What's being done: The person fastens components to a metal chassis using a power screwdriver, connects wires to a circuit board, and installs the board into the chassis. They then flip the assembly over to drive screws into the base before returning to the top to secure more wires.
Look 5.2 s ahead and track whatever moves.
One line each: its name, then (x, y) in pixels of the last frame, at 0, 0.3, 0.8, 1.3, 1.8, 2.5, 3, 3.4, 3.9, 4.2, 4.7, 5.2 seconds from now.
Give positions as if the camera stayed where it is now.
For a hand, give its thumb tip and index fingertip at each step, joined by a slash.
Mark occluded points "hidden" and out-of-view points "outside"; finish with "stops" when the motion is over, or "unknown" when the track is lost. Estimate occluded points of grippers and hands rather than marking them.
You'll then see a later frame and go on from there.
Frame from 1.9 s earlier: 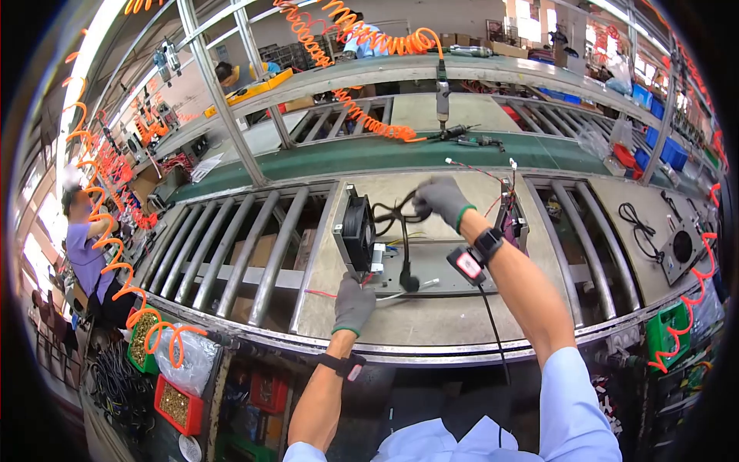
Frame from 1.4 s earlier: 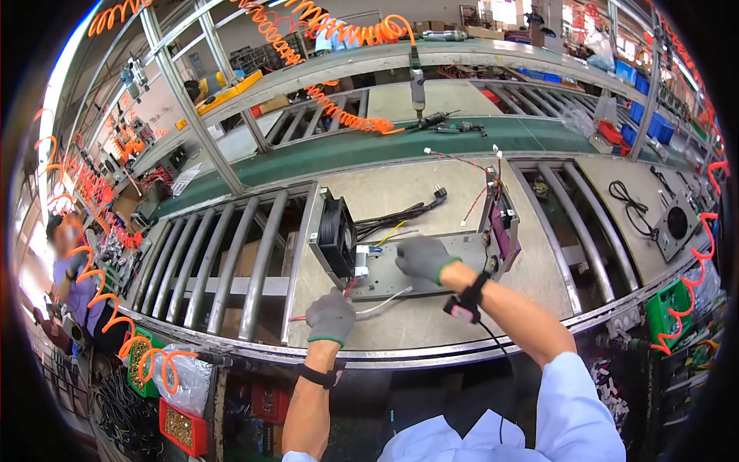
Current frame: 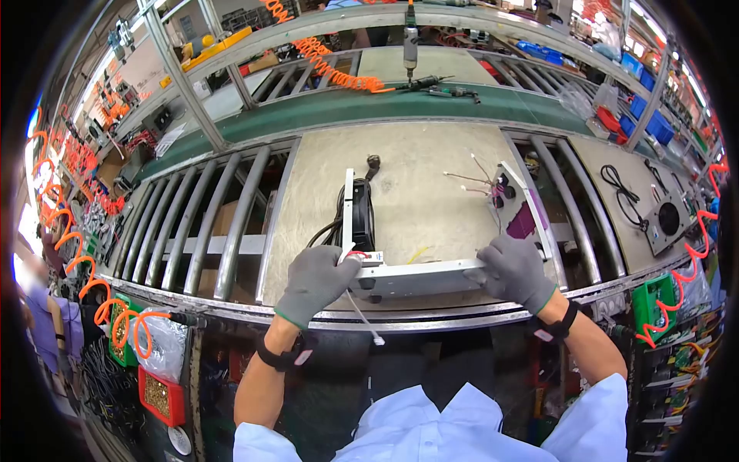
grey metal chassis with fan and purple panel: (425, 268) (432, 285) (431, 261) (419, 268) (431, 264) (427, 252) stops
left hand: (355, 259)/(341, 270) (355, 256)/(342, 264) (349, 259)/(345, 271) (330, 265)/(333, 253) (319, 263)/(318, 245) (175, 391)/(170, 386) (149, 394)/(146, 391) (155, 391)/(155, 390) (150, 394)/(155, 398) (145, 394)/(145, 395) (427, 317)/(428, 309) (435, 298)/(435, 289)
right hand: (470, 272)/(485, 259) (465, 301)/(483, 290) (455, 235)/(469, 243) (423, 264)/(413, 269) (400, 265)/(381, 247) (391, 220)/(390, 209) (446, 269)/(444, 259) (486, 301)/(483, 294) (511, 322)/(513, 315) (529, 316)/(533, 312) (594, 298)/(601, 291) (598, 328)/(600, 327)

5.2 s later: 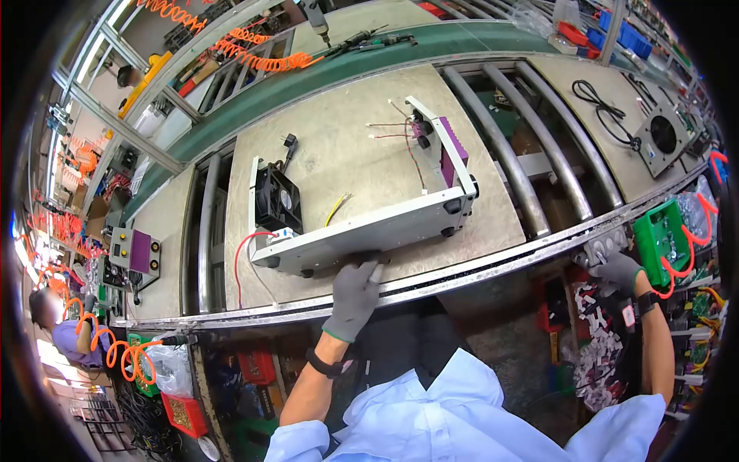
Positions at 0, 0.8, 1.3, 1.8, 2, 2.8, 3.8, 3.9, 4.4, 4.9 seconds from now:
silver pneumatic screwdriver: (600, 263) (472, 359) (366, 351) (322, 363) (325, 357) (358, 346) (415, 329) (432, 326) (458, 318) (436, 313)
left hand: (380, 273)/(378, 263) (353, 287)/(360, 280) (308, 314)/(317, 319) (269, 357)/(278, 349) (197, 376)/(197, 370) (172, 378)/(165, 372) (314, 318)/(321, 316) (347, 289)/(351, 287) (328, 280)/(329, 273) (265, 185)/(277, 184)
right hand: (596, 274)/(598, 271) (476, 403)/(474, 375) (385, 385)/(389, 363) (345, 392)/(346, 370) (348, 388)/(348, 365) (376, 379)/(382, 360) (416, 363)/(430, 343) (429, 364)/(442, 345) (450, 353)/(461, 341) (428, 350)/(439, 336)

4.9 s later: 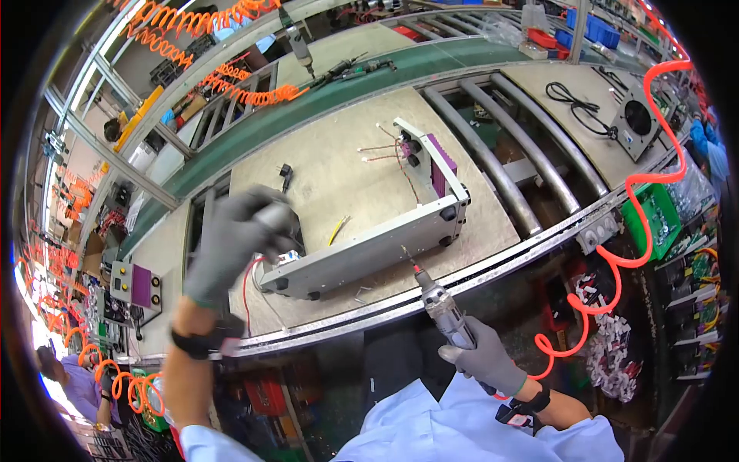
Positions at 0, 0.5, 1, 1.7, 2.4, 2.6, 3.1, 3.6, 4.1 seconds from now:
silver pneumatic screwdriver: (446, 314) (434, 317) (432, 313) (422, 319) (454, 316) (461, 301) (447, 341) (426, 358) (421, 355)
left hand: (278, 205)/(288, 205) (381, 212)/(382, 214) (386, 221)/(388, 225) (388, 225)/(392, 229) (384, 261)/(381, 251) (395, 284)/(393, 277) (388, 291)/(391, 288) (368, 311)/(377, 316) (370, 309)/(376, 312)
right hand: (442, 352)/(451, 338) (427, 352)/(435, 341) (425, 351)/(432, 344) (419, 342)/(423, 349) (450, 345)/(455, 344) (456, 328)/(459, 329) (448, 374)/(455, 360) (431, 391)/(441, 368) (425, 385)/(434, 369)

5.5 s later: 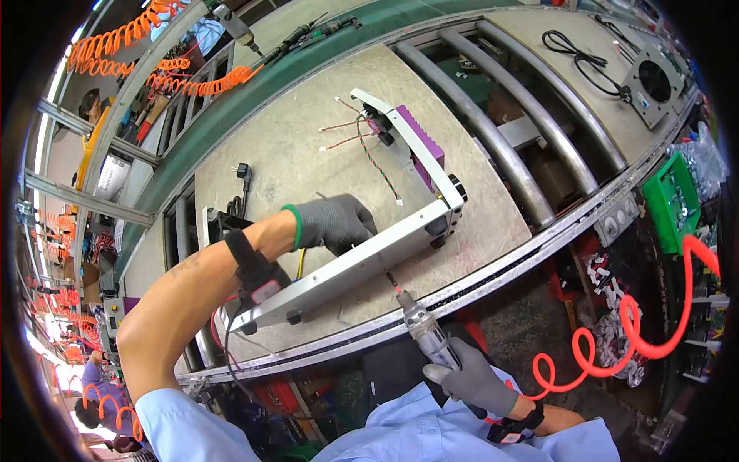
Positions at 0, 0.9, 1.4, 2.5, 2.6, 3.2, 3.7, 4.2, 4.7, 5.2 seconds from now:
silver pneumatic screwdriver: (430, 338) (421, 338) (418, 340) (424, 382) (418, 388) (408, 398) (410, 385) (375, 376) (352, 377) (341, 383)
left hand: (369, 244)/(370, 245) (372, 256)/(370, 254) (362, 253)/(359, 251) (356, 334)/(363, 332) (350, 341)/(361, 346) (336, 352)/(350, 358) (343, 343)/(347, 337) (295, 346)/(295, 339) (247, 280)/(253, 280) (281, 283)/(283, 284)
right hand: (425, 369)/(435, 360) (418, 367)/(426, 363) (414, 365)/(421, 364) (429, 418)/(439, 393) (425, 424)/(434, 397) (416, 433)/(425, 412) (411, 420)/(423, 403) (377, 412)/(391, 394) (351, 412)/(368, 396) (343, 411)/(354, 406)

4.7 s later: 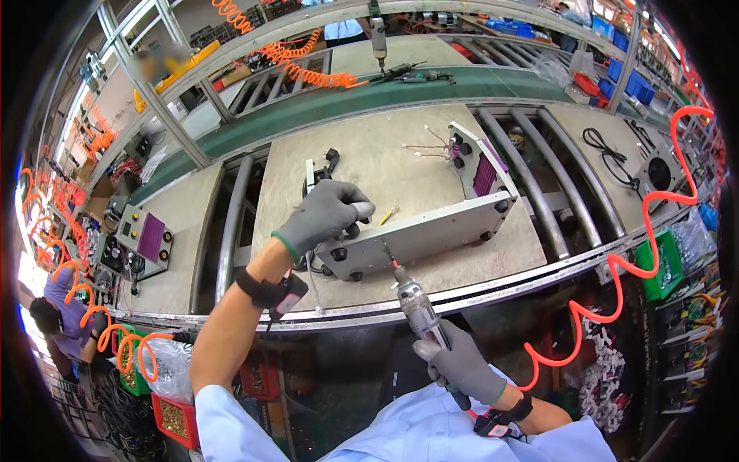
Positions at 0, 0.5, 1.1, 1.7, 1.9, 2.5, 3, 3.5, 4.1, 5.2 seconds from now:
silver pneumatic screwdriver: (421, 315) (412, 318) (411, 320) (414, 321) (440, 327) (471, 337) (445, 351) (440, 357) (449, 333) (422, 317)
left hand: (370, 208)/(367, 213) (385, 226)/(380, 231) (393, 223)/(386, 229) (389, 224)/(383, 230) (395, 209)/(388, 204) (407, 285)/(406, 280) (409, 292)/(411, 296) (398, 297)/(396, 306) (405, 286)/(397, 277) (393, 231)/(386, 233)
right hand: (416, 345)/(423, 343) (410, 343)/(410, 349) (409, 341)/(401, 344) (410, 342)/(409, 351) (437, 353)/(437, 352) (464, 363)/(467, 361) (448, 383)/(453, 371) (445, 387)/(447, 374) (445, 356)/(448, 355) (420, 339)/(422, 342)

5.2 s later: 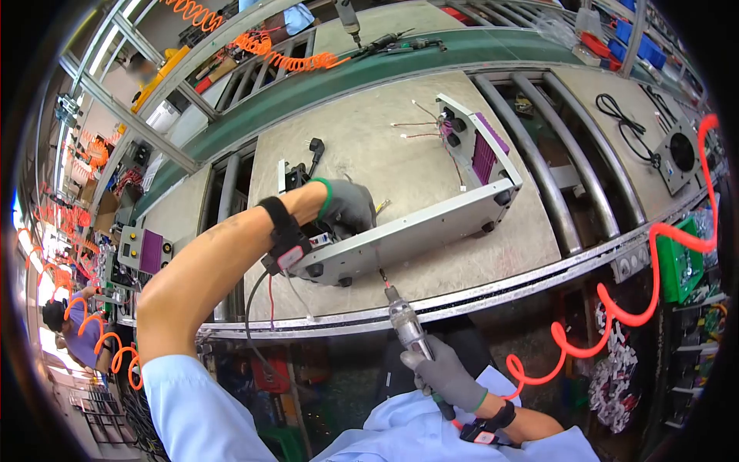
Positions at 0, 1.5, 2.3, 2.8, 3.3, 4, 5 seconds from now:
grey metal chassis with fan and purple panel: (406, 225) (406, 225) (406, 225) (414, 214) (382, 229) (365, 240) (365, 240)
silver pneumatic screwdriver: (410, 330) (406, 336) (457, 359) (634, 315) (633, 261) hidden hidden
left hand: (373, 236)/(366, 238) (381, 243)/(375, 248) (420, 187)/(389, 197) (385, 237)/(374, 223) (381, 276)/(373, 261) (293, 424)/(285, 421) outside
right hand: (405, 357)/(411, 356) (401, 353)/(401, 355) (474, 392)/(470, 371) (628, 326)/(637, 320) (633, 272)/(640, 266) (426, 305)/(413, 290) (421, 291)/(417, 270)

